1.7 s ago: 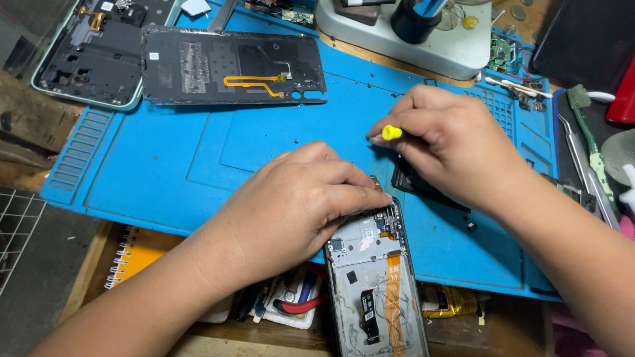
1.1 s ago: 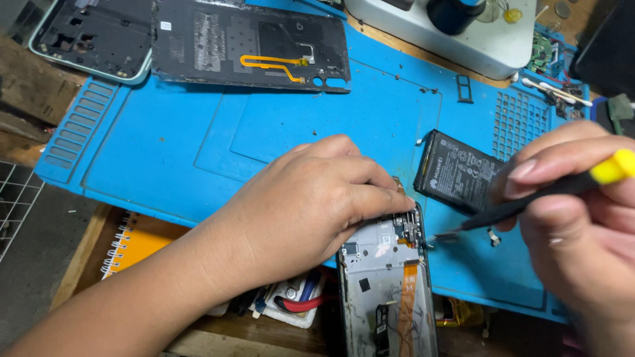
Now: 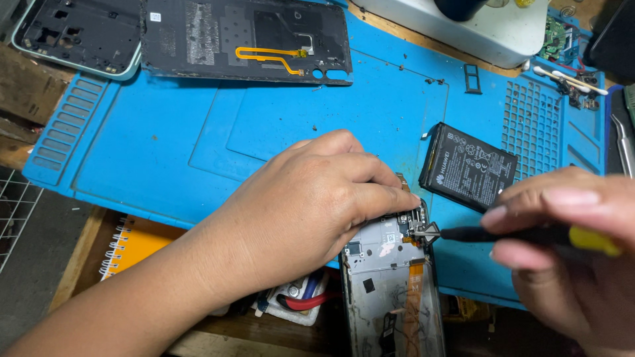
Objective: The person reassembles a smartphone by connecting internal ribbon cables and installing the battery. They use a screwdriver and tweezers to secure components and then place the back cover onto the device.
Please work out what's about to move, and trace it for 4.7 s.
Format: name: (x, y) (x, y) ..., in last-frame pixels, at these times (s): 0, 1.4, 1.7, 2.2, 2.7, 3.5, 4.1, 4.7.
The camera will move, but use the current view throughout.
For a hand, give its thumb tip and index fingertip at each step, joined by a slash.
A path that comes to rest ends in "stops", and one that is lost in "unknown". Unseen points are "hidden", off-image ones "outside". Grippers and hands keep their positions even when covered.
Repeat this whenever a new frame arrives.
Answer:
opened smartphone chassis with orange ribbon cable: (391, 290) (387, 305) (388, 302) (401, 298) (398, 298) (393, 296) (383, 297) (378, 300)
black screwdriver with yellow cap: (516, 235) (498, 221) (493, 251) (505, 223) (488, 243) (514, 223) (504, 251) (446, 262)
left hand: (373, 213)/(414, 204) (373, 222)/(410, 209) (368, 229)/(411, 211) (371, 226)/(416, 206) (370, 224)/(415, 206) (373, 220)/(411, 207) (365, 221)/(404, 209) (364, 220)/(401, 208)
right hand: (496, 244)/(559, 189) (517, 251)/(560, 177) (514, 274)/(553, 228) (487, 255)/(541, 210) (487, 255)/(528, 216) (506, 238)/(561, 193) (486, 252)/(471, 229) (452, 258)/(413, 231)

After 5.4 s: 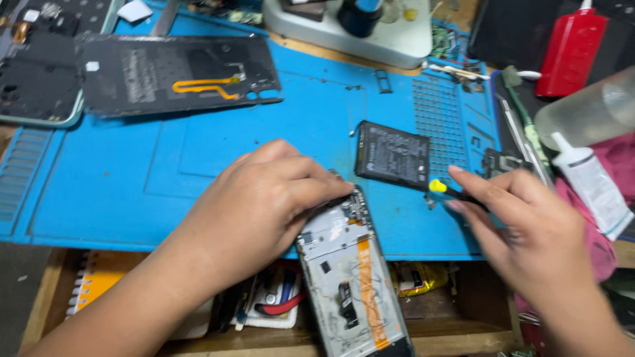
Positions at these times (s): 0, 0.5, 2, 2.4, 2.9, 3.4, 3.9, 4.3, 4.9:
opened smartphone chassis with orange ribbon cable: (347, 270) (354, 271) (351, 272) (351, 272) (350, 272) (351, 271) (349, 272) (350, 276) (352, 283)
long flat metal tweezers: (534, 161) (545, 171) (436, 227) (432, 224) (435, 224) (427, 239) (427, 232) (437, 220) (417, 229)
left hand: (313, 212)/(346, 189) (320, 213)/(353, 188) (314, 209)/(355, 199) (313, 210)/(356, 198) (313, 209)/(356, 199) (313, 210)/(355, 201) (317, 210)/(354, 201) (318, 210)/(354, 200) (324, 216)/(348, 195)
right hand: (454, 210)/(454, 171) (553, 194)/(567, 176) (475, 256)/(427, 225) (478, 252)/(424, 219) (479, 250)/(423, 216) (448, 243)/(409, 226) (434, 253)/(406, 224) (456, 240)/(426, 211) (422, 241)/(408, 218)

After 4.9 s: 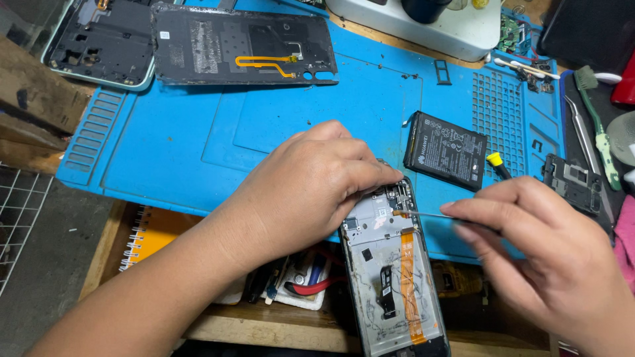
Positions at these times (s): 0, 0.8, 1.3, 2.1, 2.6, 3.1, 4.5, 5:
long flat metal tweezers: (466, 219) (399, 210) (428, 125) (605, 136) (564, 155) stops
left hand: (367, 198)/(394, 179) (354, 202)/(394, 178) (369, 199)/(396, 180) stops
right hand: (465, 235)/(454, 209) (407, 225)/(398, 200) (432, 152)/(430, 142) (593, 121)/(580, 94) (543, 176)/(543, 153) (439, 223)/(416, 197) (424, 199)/(414, 186) (429, 202)/(421, 186)

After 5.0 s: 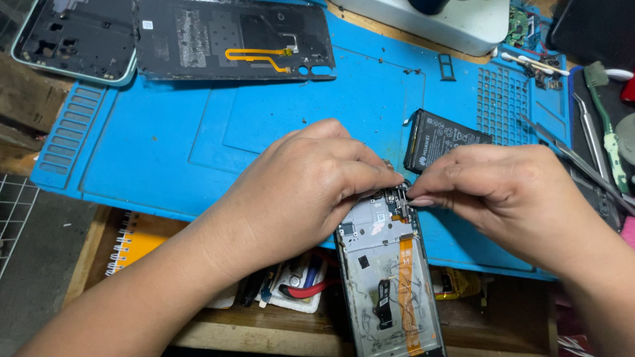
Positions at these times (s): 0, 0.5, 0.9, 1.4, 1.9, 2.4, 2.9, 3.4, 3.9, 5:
opened smartphone chassis with orange ribbon cable: (386, 271) (383, 263) (379, 256) (376, 259) (369, 262) (365, 262) (359, 259) (367, 262) (373, 260) (367, 262)
left hand: (369, 201)/(396, 183) (366, 200)/(402, 185) (359, 201)/(409, 185) (367, 199)/(405, 185) (358, 205)/(403, 189) (357, 202)/(405, 175) (368, 203)/(374, 196) (375, 193)/(394, 168) (360, 199)/(410, 180) (364, 199)/(395, 185)
right hand: (430, 207)/(422, 190) (414, 250)/(406, 179) (427, 246)/(417, 169) (430, 229)/(418, 181) (420, 225)/(416, 191) (419, 229)/(419, 187) (407, 240)/(413, 202) (416, 202)/(421, 189) (414, 169)/(417, 160) (414, 233)/(408, 199)

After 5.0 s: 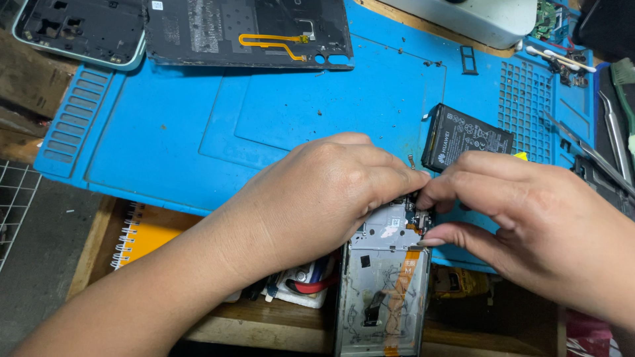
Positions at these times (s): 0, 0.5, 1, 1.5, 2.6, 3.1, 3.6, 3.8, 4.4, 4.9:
opened smartphone chassis with orange ribbon cable: (385, 269) (383, 269) (384, 269) (384, 271) (395, 274) (391, 276) (394, 273) (393, 272) (397, 274) (398, 277)
black screwdriver with yellow cap: (521, 157) (521, 157) (521, 157) (521, 157) (521, 157) (521, 157) (521, 157) (521, 157) (521, 157) (599, 198)
long flat metal tweezers: (598, 161) (598, 161) (598, 161) hidden (603, 169) (615, 157) (588, 220) (587, 222) outside outside
left hand: (386, 204)/(420, 190) (381, 200)/(424, 183) (384, 194)/(419, 181) (381, 197)/(393, 200) (391, 200)/(431, 185) stops
right hand: (435, 239)/(429, 203) (445, 241)/(428, 207) (472, 231)/(423, 198) (467, 228)/(427, 205) outside (595, 156)/(598, 129) (545, 220)/(523, 178) (524, 222)/(506, 179) (618, 165)/(623, 147) (547, 191)/(563, 151)

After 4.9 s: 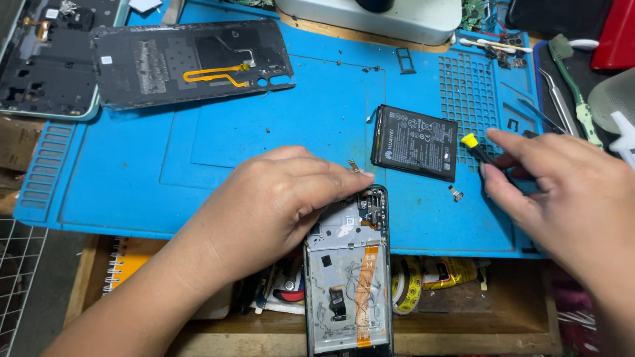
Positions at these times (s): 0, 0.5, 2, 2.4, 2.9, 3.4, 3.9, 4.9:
black screwdriver with yellow cap: (493, 171) (459, 198) (419, 207) (419, 201) (429, 204) (437, 212) (439, 199) (486, 227)
right hand: (489, 169)/(494, 131) (461, 197)/(494, 148) (407, 217)/(427, 205) (438, 201)/(423, 179) (411, 215)/(434, 187) (445, 211)/(438, 200) (423, 223)/(451, 174) (492, 239)/(491, 212)

